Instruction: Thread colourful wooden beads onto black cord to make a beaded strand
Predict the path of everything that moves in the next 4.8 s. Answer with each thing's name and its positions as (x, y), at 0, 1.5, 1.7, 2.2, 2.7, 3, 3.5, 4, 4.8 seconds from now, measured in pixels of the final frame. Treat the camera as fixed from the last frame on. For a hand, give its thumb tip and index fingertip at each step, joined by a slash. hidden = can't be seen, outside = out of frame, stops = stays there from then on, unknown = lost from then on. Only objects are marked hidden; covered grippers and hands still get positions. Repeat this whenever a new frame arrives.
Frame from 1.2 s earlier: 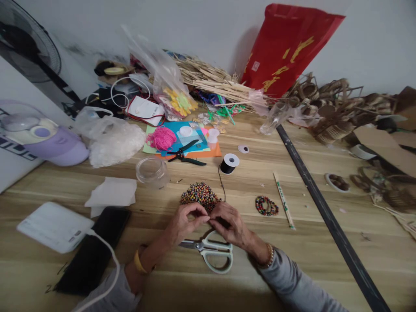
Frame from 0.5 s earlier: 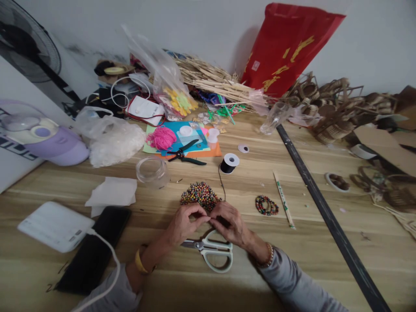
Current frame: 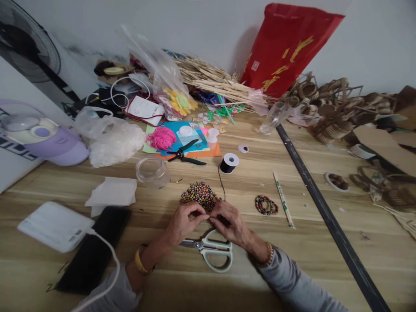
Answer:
left hand: (209, 215)/(205, 219) (207, 216)/(206, 219) (206, 215)/(206, 220) (197, 205)/(197, 208) (189, 209)/(189, 213) (181, 211)/(181, 211) (182, 210)/(183, 211) (189, 209)/(191, 211) (186, 207)/(188, 210)

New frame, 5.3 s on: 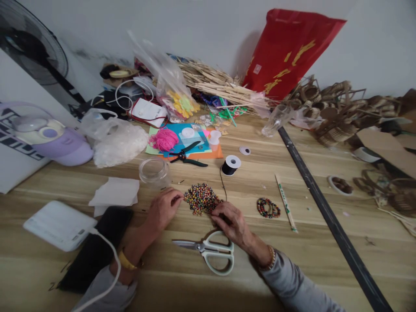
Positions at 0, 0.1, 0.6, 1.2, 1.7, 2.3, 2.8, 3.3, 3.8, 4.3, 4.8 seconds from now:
small wooden bead: hidden hidden hidden hidden hidden hidden hidden (197, 209) (203, 216) (205, 218) (206, 218)
left hand: (179, 198)/(183, 200) (179, 197)/(183, 198) (180, 200)/(184, 198) (184, 202)/(188, 202) (185, 202)/(188, 202) (187, 206)/(191, 208) (189, 206)/(191, 208) (195, 211)/(197, 212) (201, 220)/(203, 218) stops

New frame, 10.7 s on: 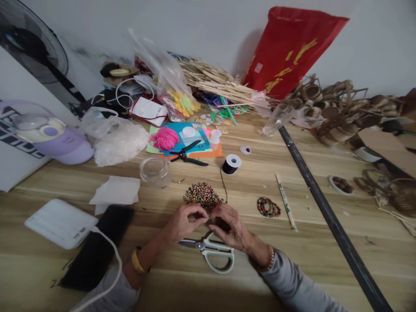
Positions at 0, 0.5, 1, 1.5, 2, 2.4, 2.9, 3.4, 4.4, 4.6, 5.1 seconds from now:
left hand: (207, 219)/(207, 222) (208, 220)/(207, 222) (208, 220)/(207, 223) (206, 218)/(205, 222) (194, 203)/(195, 205) (197, 209)/(199, 212) (199, 209)/(198, 213) (200, 211)/(202, 214) (204, 217)/(208, 216) stops
right hand: (211, 227)/(210, 223) (212, 224)/(210, 225) (211, 225)/(209, 225) (212, 222)/(210, 223) (214, 217)/(212, 219) stops

